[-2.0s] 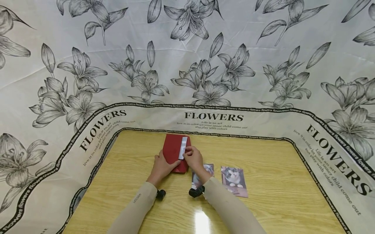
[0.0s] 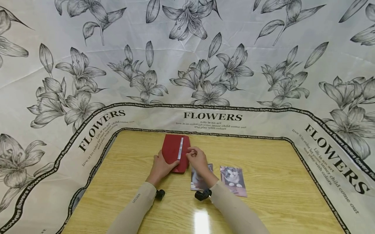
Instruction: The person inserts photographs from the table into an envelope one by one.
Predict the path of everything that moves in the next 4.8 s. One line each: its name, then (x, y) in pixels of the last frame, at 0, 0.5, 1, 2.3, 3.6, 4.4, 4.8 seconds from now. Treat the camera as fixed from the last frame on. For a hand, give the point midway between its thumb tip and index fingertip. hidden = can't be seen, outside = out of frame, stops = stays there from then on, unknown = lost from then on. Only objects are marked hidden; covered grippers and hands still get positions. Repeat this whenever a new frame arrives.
cat photograph: (233, 181) (233, 181) (233, 181) (233, 180) (232, 179) (228, 179) (231, 169)
right hand: (193, 151) (201, 152) (213, 156) (243, 179) (243, 184) (245, 181) (246, 171)

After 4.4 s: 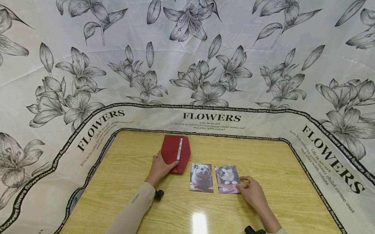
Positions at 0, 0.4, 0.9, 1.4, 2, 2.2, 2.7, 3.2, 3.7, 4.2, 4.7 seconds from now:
cat photograph: (227, 179) (230, 169) (221, 161) (210, 155) (199, 149) (196, 149) (190, 149) (187, 148) (186, 149) stops
right hand: (244, 181) (245, 171) (235, 163) (224, 158) (213, 153) (210, 152) (205, 151) (202, 150) (198, 150) (195, 151) (191, 151)

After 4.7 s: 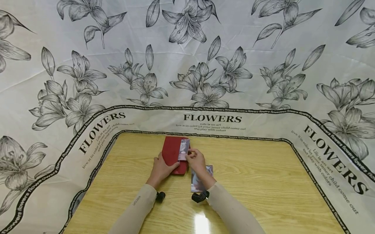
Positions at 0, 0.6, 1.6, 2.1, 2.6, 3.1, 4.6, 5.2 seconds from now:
right hand: (192, 152) (190, 153) (188, 152) (187, 152) (186, 153) (187, 153) (211, 161) (217, 172)

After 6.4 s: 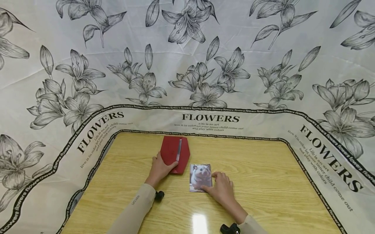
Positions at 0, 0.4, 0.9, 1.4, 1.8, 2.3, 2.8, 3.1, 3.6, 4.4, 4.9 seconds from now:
hamster photograph: (200, 178) (200, 178) (198, 178) (198, 180) (201, 174) (203, 164) (199, 156) (196, 153) (193, 149) (187, 149) (185, 149)
right hand: (212, 181) (212, 182) (211, 181) (213, 180) (215, 176) (218, 167) (214, 160) (211, 158) (207, 153) (202, 153) (199, 152)

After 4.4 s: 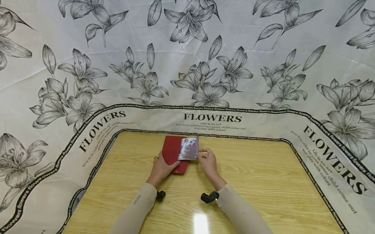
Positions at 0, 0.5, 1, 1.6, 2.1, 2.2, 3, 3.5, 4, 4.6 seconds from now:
hamster photograph: (189, 149) (187, 149) (185, 149) (184, 149) (183, 149) stops
right hand: (203, 153) (201, 152) (197, 153) (195, 153) (192, 153) (192, 153) (189, 154) stops

